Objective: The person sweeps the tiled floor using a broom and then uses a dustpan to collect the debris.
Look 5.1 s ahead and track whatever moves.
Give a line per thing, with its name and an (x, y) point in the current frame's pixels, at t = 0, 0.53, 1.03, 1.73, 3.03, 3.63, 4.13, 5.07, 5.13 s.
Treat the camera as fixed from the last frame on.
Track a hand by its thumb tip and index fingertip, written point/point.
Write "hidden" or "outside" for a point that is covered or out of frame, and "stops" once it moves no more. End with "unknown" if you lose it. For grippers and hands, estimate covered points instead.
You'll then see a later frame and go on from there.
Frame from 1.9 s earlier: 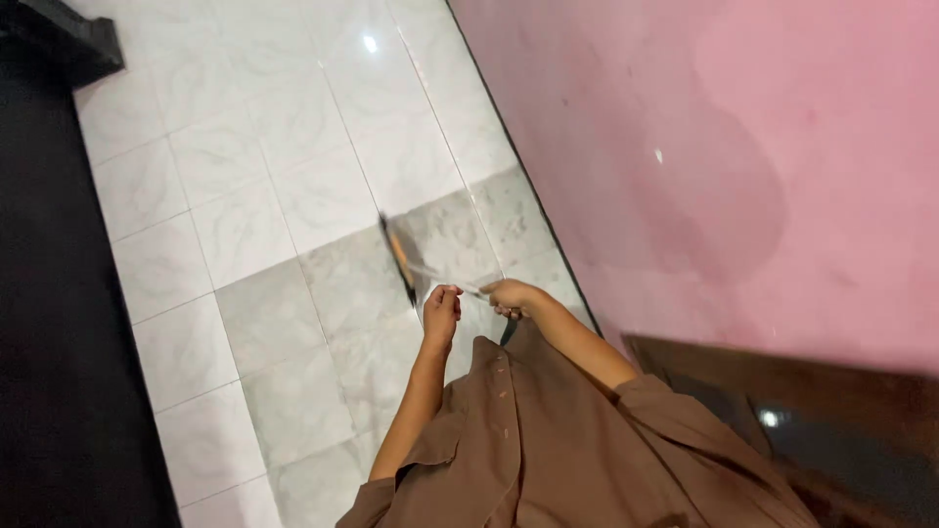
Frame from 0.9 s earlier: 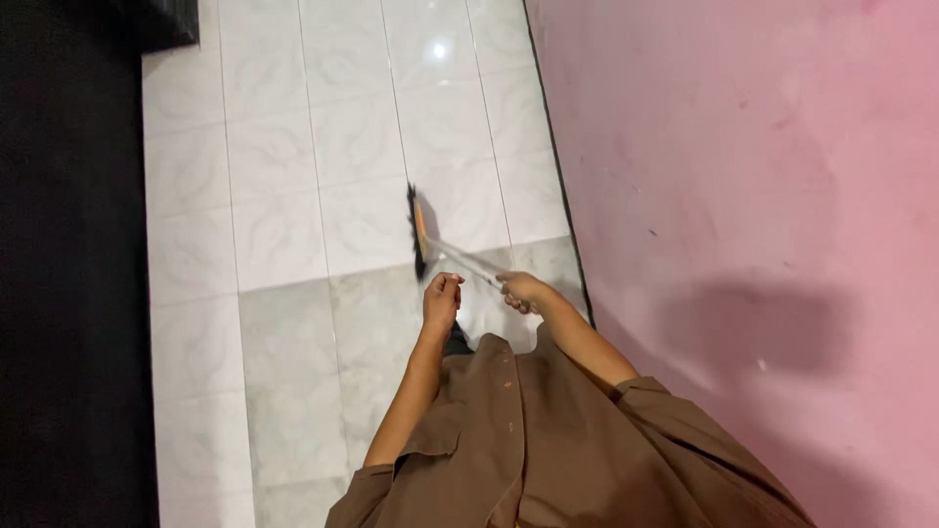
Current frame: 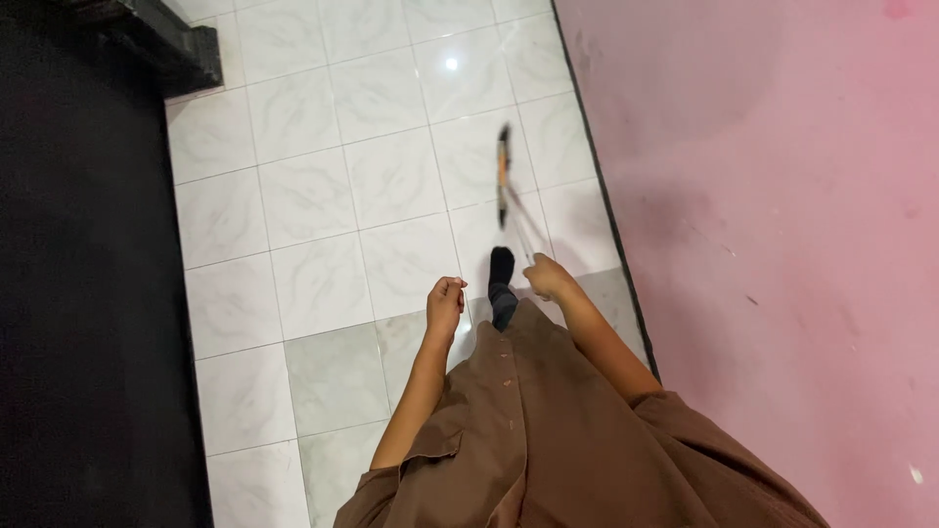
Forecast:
broom with black bristles: (503, 176) (422, 244) (553, 186) (575, 210) (655, 312) (587, 378) (647, 369) (633, 511) (614, 518)
left hand: (458, 278)/(466, 287) (461, 264)/(469, 273) (470, 267)/(474, 277) (517, 310)/(515, 320) (590, 399)/(587, 409) (583, 450)/(584, 459) (586, 482)/(587, 492) outside outside
right hand: (529, 272)/(535, 262) (514, 276)/(508, 270) (563, 265)/(558, 270) (564, 326)/(564, 320) (638, 427)/(633, 420) (646, 475)/(646, 481) (649, 517)/(648, 503) outside outside

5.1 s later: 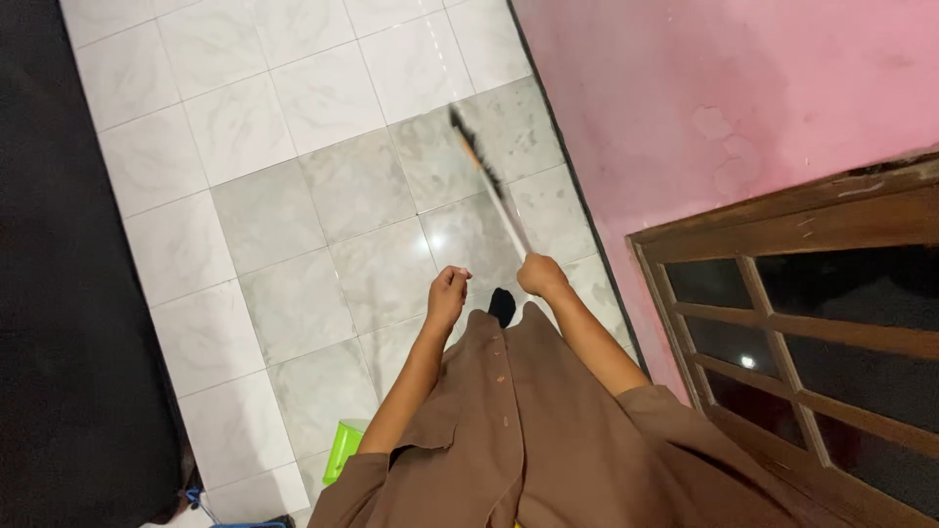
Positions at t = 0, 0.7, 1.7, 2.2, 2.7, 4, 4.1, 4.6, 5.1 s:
broom with black bristles: (477, 158) (484, 270) (505, 391) (486, 295) (335, 332) (411, 262) (451, 265) (586, 295) (603, 270)
green long-handled dustpan: (343, 449) (343, 449) (343, 449) (343, 449) (367, 468) (363, 408) (382, 402) (493, 343) (521, 262)
left hand: (463, 269)/(470, 279) (494, 351)/(503, 358) (541, 467)/(549, 471) (458, 465)/(468, 467) (400, 447)/(399, 449) (405, 389)/(395, 395) (423, 387)/(412, 390) (490, 365)/(484, 361) (506, 289)/(501, 286)
right hand: (529, 273)/(529, 271) (564, 333)/(566, 338) (601, 437)/(606, 446) (528, 404)/(532, 409) (437, 402)/(440, 403) (474, 373)/(480, 374) (492, 377)/(499, 379) (569, 374)/(572, 394) (580, 312)/(582, 328)

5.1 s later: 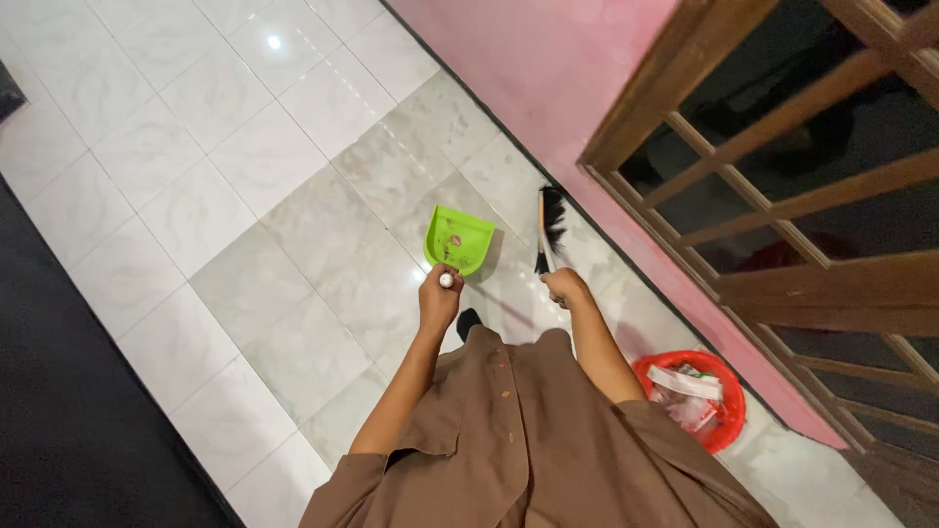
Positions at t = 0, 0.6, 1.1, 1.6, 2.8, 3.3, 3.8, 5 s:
broom with black bristles: (546, 232) (471, 140) (423, 79) (405, 40) outside outside outside outside
green long-handled dustpan: (458, 242) (381, 134) (349, 55) (329, 7) outside outside outside outside
left hand: (458, 275)/(453, 274) (399, 190)/(394, 189) (372, 124)/(368, 123) (347, 76)/(344, 74) (274, 13)/(271, 12) (282, 23)/(279, 25) (266, 12)/(266, 18) (233, 11)/(235, 20)
right hand: (540, 276)/(547, 291) (478, 194)/(486, 205) (445, 135)/(456, 145) (413, 96)/(422, 106) outside/(359, 4) outside outside outside

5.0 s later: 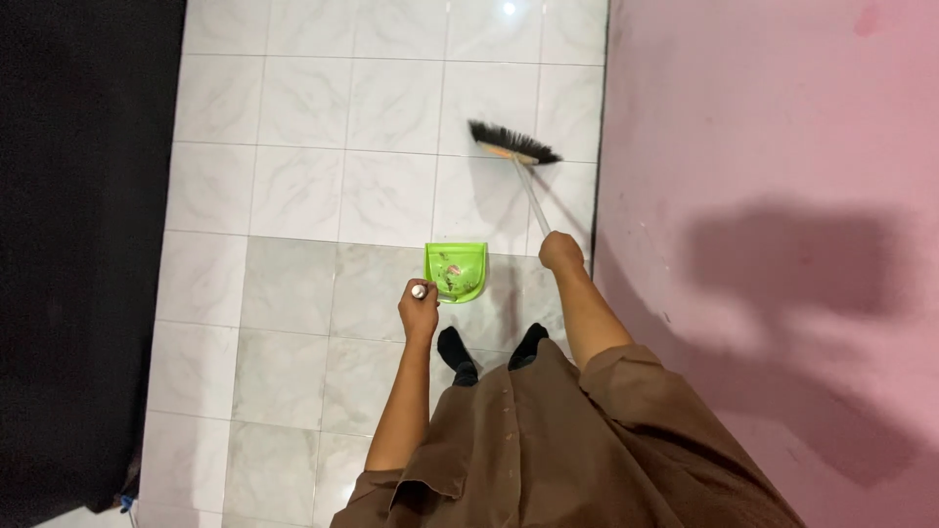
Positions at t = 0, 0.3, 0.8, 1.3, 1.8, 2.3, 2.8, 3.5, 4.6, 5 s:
broom with black bristles: (511, 151) (463, 206) (519, 143) (487, 179) (480, 242) (540, 229) (490, 263) (461, 387) (517, 400) outside
green long-handled dustpan: (455, 271) (444, 259) (446, 224) (464, 222) (463, 263) (462, 288) (463, 330) (471, 416) (484, 515) outside
left hand: (433, 283)/(430, 288) (429, 264)/(426, 265) (425, 228)/(423, 229) (451, 212)/(447, 214) (455, 235)/(451, 233) (446, 279)/(444, 281) (439, 322)/(436, 323) (441, 406)/(438, 406) (459, 513)/(455, 513) outside
right hand: (553, 252)/(552, 250) (547, 266)/(534, 258) (574, 253)/(570, 239) (580, 281)/(583, 267) (552, 318)/(555, 311) (582, 337)/(581, 332) (592, 354)/(591, 341) (598, 422)/(588, 401) (600, 503)/(594, 491) outside

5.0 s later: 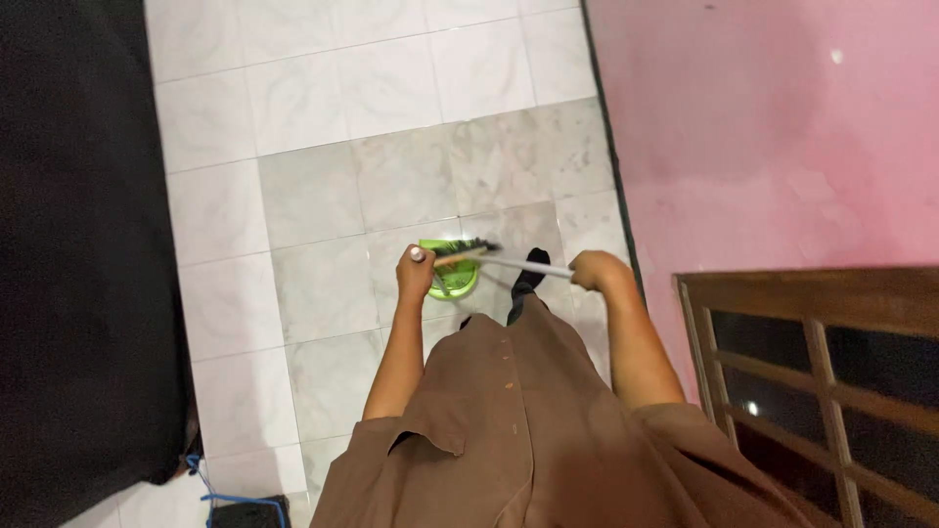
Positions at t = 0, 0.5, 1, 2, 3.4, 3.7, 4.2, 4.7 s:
broom with black bristles: (464, 254) (512, 248) (521, 237) (580, 295) (511, 338) (467, 343) (397, 423) (441, 351)
green long-handled dustpan: (450, 271) (475, 306) (493, 335) (519, 423) (499, 437) (471, 448) (445, 489) (421, 452)
left hand: (430, 250)/(425, 255) (451, 290)/(447, 295) (473, 342)/(468, 344) (500, 430)/(494, 432) (482, 460)/(481, 457) (456, 465)/(455, 465) (429, 498)/(431, 500) (393, 457)/(394, 459)
right hand: (575, 278)/(572, 272) (571, 308)/(567, 305) (620, 328)/(615, 318) (618, 411)/(621, 408) (567, 443)/(573, 443) (543, 443)/(549, 443) (498, 492)/(505, 493) (513, 411)/(522, 427)

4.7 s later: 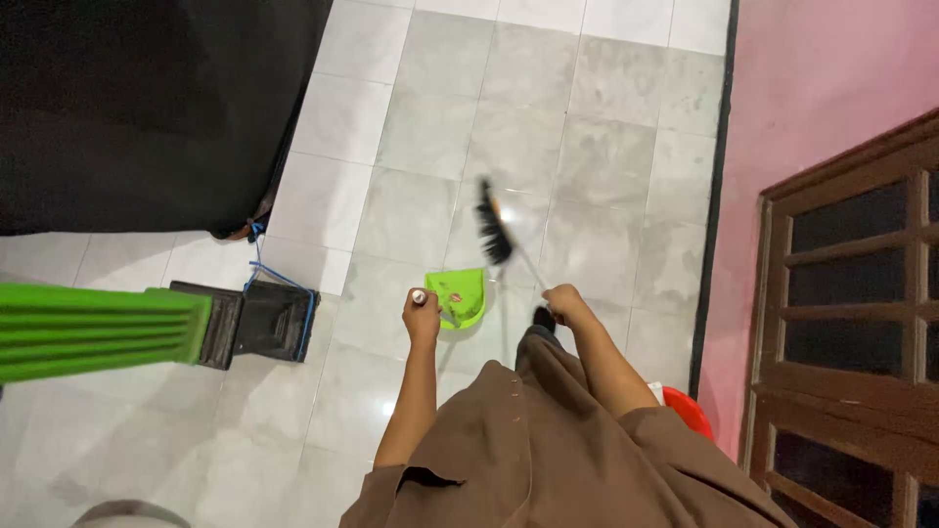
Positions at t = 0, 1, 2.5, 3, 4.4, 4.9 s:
broom with black bristles: (496, 223) (452, 42) outside outside outside outside
green long-handled dustpan: (456, 298) (422, 94) outside outside outside outside
left hand: (432, 294)/(432, 296) (408, 113)/(407, 113) outside outside outside outside
right hand: (541, 293)/(546, 306) (497, 140)/(499, 147) outside outside outside outside

